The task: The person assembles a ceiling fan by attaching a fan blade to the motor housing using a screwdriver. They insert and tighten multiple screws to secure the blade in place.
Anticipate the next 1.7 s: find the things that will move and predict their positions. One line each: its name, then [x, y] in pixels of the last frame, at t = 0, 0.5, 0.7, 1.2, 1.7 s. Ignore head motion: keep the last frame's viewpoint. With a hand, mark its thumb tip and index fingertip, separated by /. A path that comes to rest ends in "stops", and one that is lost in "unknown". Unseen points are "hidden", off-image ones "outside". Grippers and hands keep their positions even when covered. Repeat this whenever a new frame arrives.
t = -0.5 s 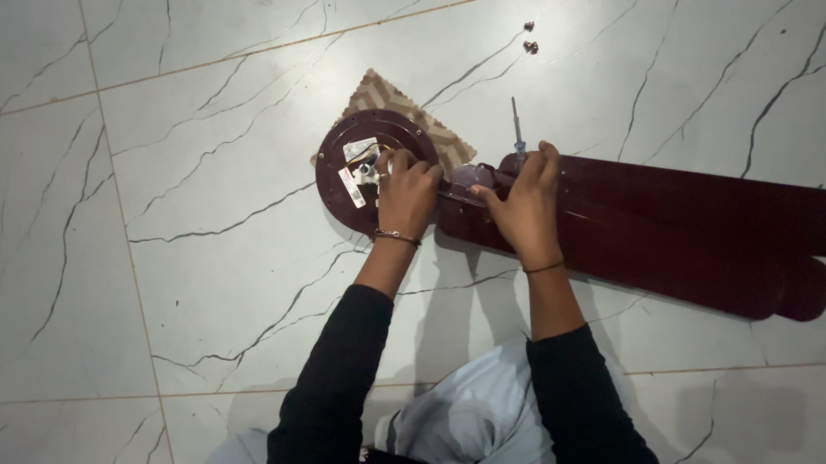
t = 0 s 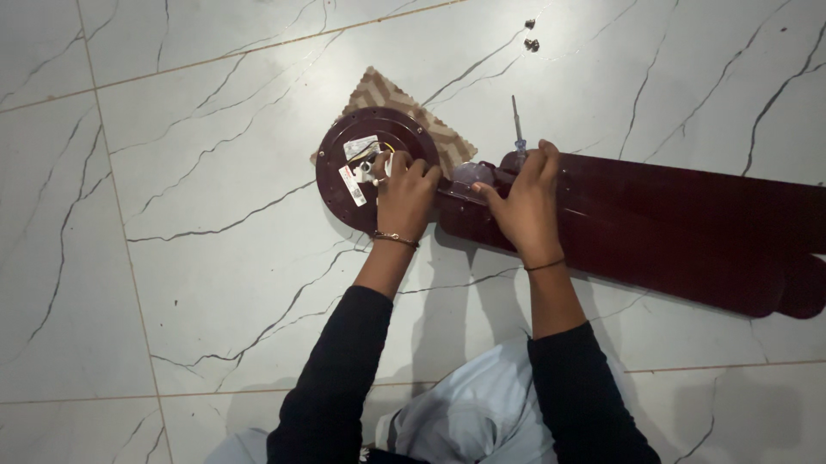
screwdriver with clear handle and red cap: [520, 143] [530, 131] [500, 140] [477, 166] [464, 171]
left hand: [430, 181]/[436, 176] [430, 199]/[433, 178] [437, 237]/[411, 222] [468, 230]/[446, 199] [470, 227]/[447, 196]
right hand: [475, 186]/[538, 149] [506, 151]/[528, 148] [501, 156]/[518, 138] [479, 165]/[486, 149] [463, 175]/[473, 159]

